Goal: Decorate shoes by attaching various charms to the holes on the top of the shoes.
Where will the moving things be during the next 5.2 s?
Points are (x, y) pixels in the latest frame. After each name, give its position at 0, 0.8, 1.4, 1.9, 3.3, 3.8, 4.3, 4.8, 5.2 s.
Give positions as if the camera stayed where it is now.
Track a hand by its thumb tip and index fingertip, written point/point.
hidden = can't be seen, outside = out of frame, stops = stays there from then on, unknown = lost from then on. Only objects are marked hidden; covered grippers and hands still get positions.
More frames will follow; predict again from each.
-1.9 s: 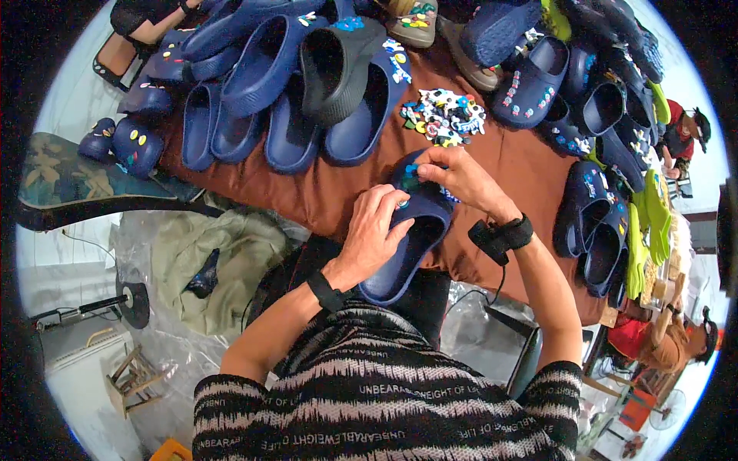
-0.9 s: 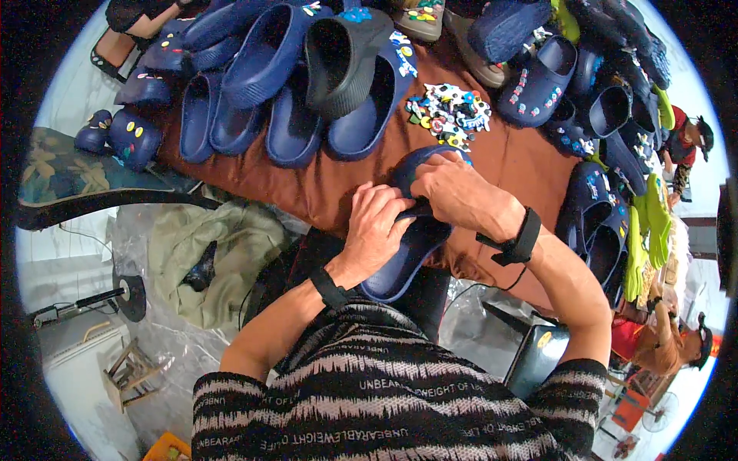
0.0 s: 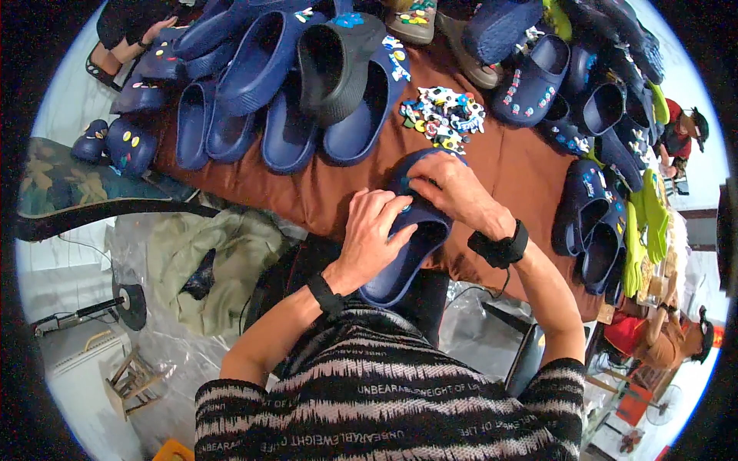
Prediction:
navy clog with charms: (411, 228) (417, 222) (417, 222) (417, 223) (415, 230) (416, 224) (413, 223) (409, 219) (398, 212)
teal flower charm: hidden (412, 185) (413, 184) (413, 183) hidden (411, 182) (410, 181) (404, 179) (385, 174)
left hand: (410, 228)/(407, 201) (412, 234)/(408, 204) (413, 232)/(406, 198) (409, 220)/(405, 200) (412, 235)/(406, 210) (411, 235)/(402, 195) (399, 224)/(407, 182) (393, 220)/(402, 180) (380, 214)/(384, 175)
right hand: (414, 190)/(411, 180) (432, 107)/(425, 98) (436, 110)/(438, 104) (450, 121)/(451, 121) (401, 195)/(402, 187) (447, 155)/(451, 153) (454, 231)/(464, 196) (468, 210)/(467, 196) (461, 150)/(461, 147)

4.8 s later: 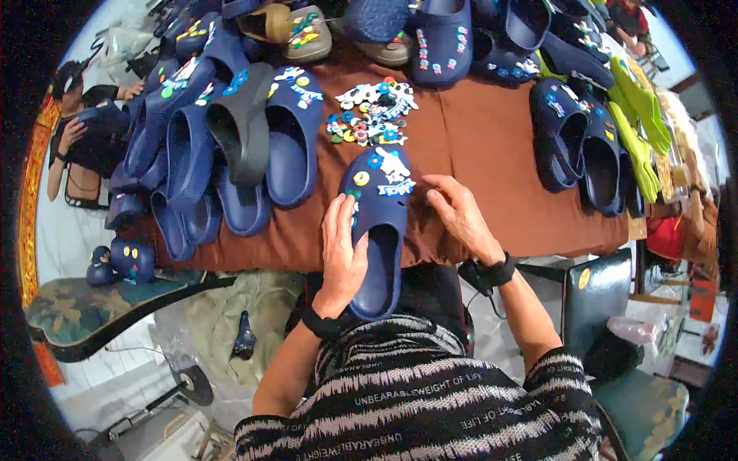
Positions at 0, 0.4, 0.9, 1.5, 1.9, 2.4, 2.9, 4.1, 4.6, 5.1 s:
navy clog with charms: (376, 228) (364, 226) (370, 227) (368, 228) (368, 227) (366, 226) (366, 225) (369, 232) (177, 134) (163, 109)
teal flower charm: (354, 194) (334, 198) hidden hidden hidden hidden hidden hidden hidden hidden
small round blue charm: hidden hidden hidden (398, 147) (390, 196) (384, 201) (380, 203) (399, 202) (191, 93) hidden
left hand: (363, 235)/(351, 196) (346, 235)/(333, 199) (365, 227)/(355, 196) (360, 226)/(345, 193) (344, 223)/(337, 193) (345, 223)/(338, 193) (342, 222)/(339, 191) (357, 247)/(339, 212) (148, 170)/(134, 132) (148, 136)/(125, 111)
right hand: (431, 194)/(427, 180) (404, 137)/(404, 134) (389, 142)/(393, 128) (397, 153)/(403, 147) (393, 200)/(390, 197) (387, 194)/(391, 198) (374, 203)/(402, 214) (438, 197)/(438, 207) stops

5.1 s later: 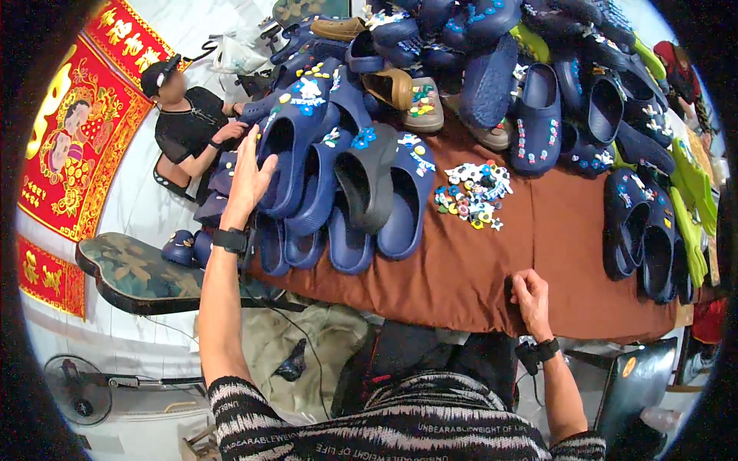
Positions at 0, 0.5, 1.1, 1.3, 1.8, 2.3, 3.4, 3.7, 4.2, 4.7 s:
tied pair of navy clogs: (640, 233) (640, 233) (640, 233) (640, 233) (640, 233) (638, 229) (595, 247) (568, 268) (555, 279) (485, 282)
white puppy charm: hidden hidden hidden hidden hidden hidden hidden (600, 213) (583, 227) (511, 226)
blue flower charm: hidden hidden hidden hidden hidden hidden hidden (596, 232) (579, 248) (502, 250)
small white and blue charm: hidden hidden hidden hidden hidden hidden hidden (598, 242) (580, 258) (502, 260)
yellow charm: hidden hidden hidden hidden hidden hidden hidden hidden (606, 277) (540, 280)
white puppy charm: hidden hidden hidden hidden hidden hidden (598, 187) (558, 210) (559, 217) (482, 219)
blue flower charm: hidden hidden hidden hidden hidden hidden (576, 208) (535, 243) (530, 240) (444, 245)
left hand: (272, 157)/(253, 126) (314, 210)/(303, 180) (332, 218)/(339, 195) (339, 221)/(346, 196) (431, 296)/(442, 281) (434, 294)/(444, 281) (439, 297)/(448, 284) (444, 297)/(452, 283) (533, 318)/(518, 271) (447, 304)/(434, 268)
right hand: (516, 275)/(513, 282) (436, 243)/(449, 219) (372, 225)/(388, 190) (385, 228)/(395, 195) (560, 258)/(559, 249) (629, 254)/(639, 248) (607, 258)/(613, 259) (579, 271)/(593, 266) (557, 290)/(571, 297) (480, 300)/(500, 310)

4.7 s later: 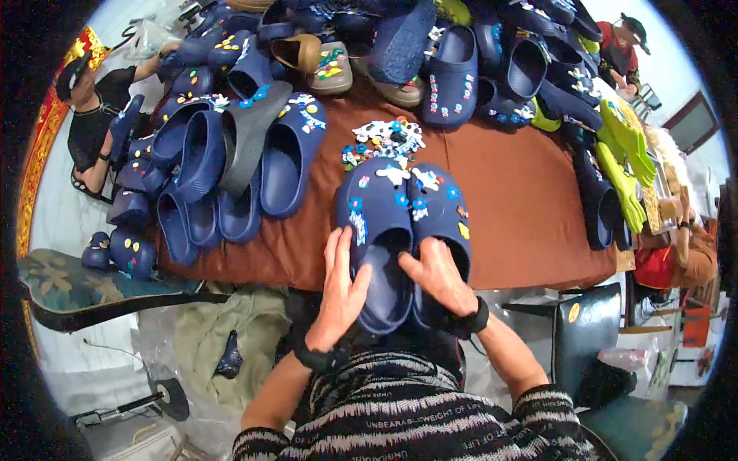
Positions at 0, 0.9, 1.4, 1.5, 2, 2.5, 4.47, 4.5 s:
tied pair of navy clogs: (404, 240) (380, 247) stops
white puppy charm: (426, 179) (404, 183) (400, 177) (398, 179) (394, 169) hidden hidden hidden
blue flower charm: (419, 204) (396, 207) (392, 204) (393, 206) (393, 208) (385, 204) (396, 202) (394, 201)
small white and blue charm: (420, 214) (395, 218) (392, 216) (392, 218) (392, 218) (383, 216) hidden hidden
blue flower charm: (452, 192) (430, 196) hidden hidden hidden (420, 189) hidden hidden
yellow charm: (464, 230) (439, 236) (436, 234) (438, 236) (438, 237) (431, 229) (441, 236) (440, 236)
white puppy charm: (393, 174) (360, 178) stops
blue flower charm: (401, 199) (365, 204) (363, 201) (366, 203) (365, 205) (359, 205) (367, 206) (366, 206)
small pink and white charm: (363, 181) (331, 190) stops
blue flower charm: (355, 204) (322, 212) stops
left hand: (366, 266)/(346, 229) (339, 279)/(334, 252) (391, 270)/(359, 253) (392, 269)/(361, 255) (390, 268)/(356, 274) (385, 263)/(356, 271) (390, 261)/(363, 270) (390, 260)/(362, 270)
right hand: (401, 258)/(425, 267) (387, 270)/(394, 265) (400, 178)/(402, 170) (390, 184)/(393, 172) (378, 179)/(398, 168) (417, 129)/(410, 136) (402, 197)/(399, 194) (398, 200)/(395, 193)

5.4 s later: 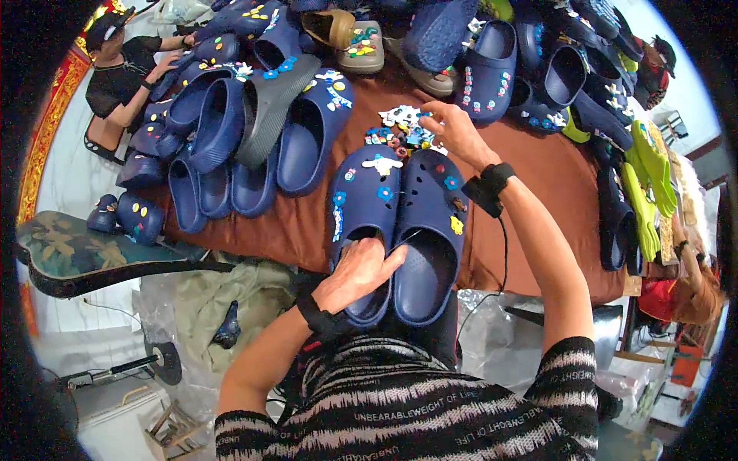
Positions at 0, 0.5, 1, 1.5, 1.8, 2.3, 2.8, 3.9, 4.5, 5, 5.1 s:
blue flower charm: (451, 182) (451, 182) (452, 187) (448, 155) (445, 136) hidden hidden hidden hidden hidden hidden
yellow charm: (457, 226) (456, 225) (457, 231) (454, 229) (457, 228) (456, 227) (455, 227) hidden hidden (467, 201) (461, 172)
left hand: (404, 250)/(373, 259) (404, 251)/(373, 262) (404, 252)/(375, 255) (403, 252)/(374, 259) (404, 253)/(373, 262) (404, 253)/(374, 260) (404, 251)/(375, 258) (404, 251)/(375, 259) (410, 254)/(410, 208) (407, 257)/(422, 213) (407, 258)/(421, 214)
right hand: (422, 123)/(422, 110) (432, 131)/(432, 129) (452, 190)/(455, 181) (447, 188)/(456, 185) (441, 138)/(449, 135) (453, 202)/(461, 196) (460, 203)/(456, 203) (443, 218)/(457, 219) (460, 213)/(460, 209) (475, 193)/(466, 196) (468, 161)/(462, 168)

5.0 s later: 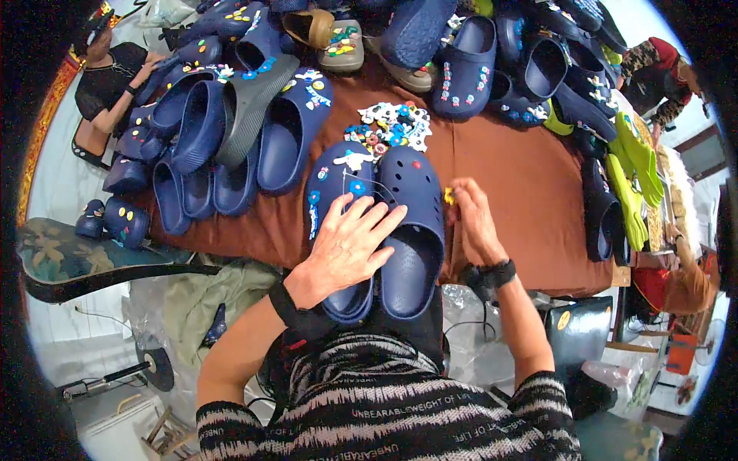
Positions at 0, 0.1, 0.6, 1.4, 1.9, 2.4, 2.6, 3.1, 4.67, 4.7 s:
yellow charm: (449, 196) (443, 168) hidden hidden hidden hidden hidden hidden hidden hidden
blue flower charm: (357, 188) (357, 188) (356, 188) (365, 190) (367, 190) (392, 146) hidden hidden hidden hidden
blue flower charm: (314, 197) (312, 198) (312, 198) (319, 196) (320, 198) (320, 197) (324, 197) (333, 197) (336, 203) (334, 208)
left hand: (389, 252)/(402, 208) (388, 254)/(401, 210) (352, 259)/(361, 228) (346, 250)/(360, 218) (349, 249)/(361, 218) (348, 250)/(361, 221) (350, 251)/(366, 222) (354, 253)/(373, 223) (367, 282)/(373, 268) (366, 282)/(373, 268)
right hand: (457, 188)/(448, 191) (449, 157)/(443, 163) (399, 111)/(402, 105) (348, 159)/(338, 150) (377, 197)/(356, 185) (394, 155)/(398, 146) (381, 145)/(369, 131) (339, 178)/(338, 163) (335, 220)/(324, 207) (334, 227)/(320, 212)

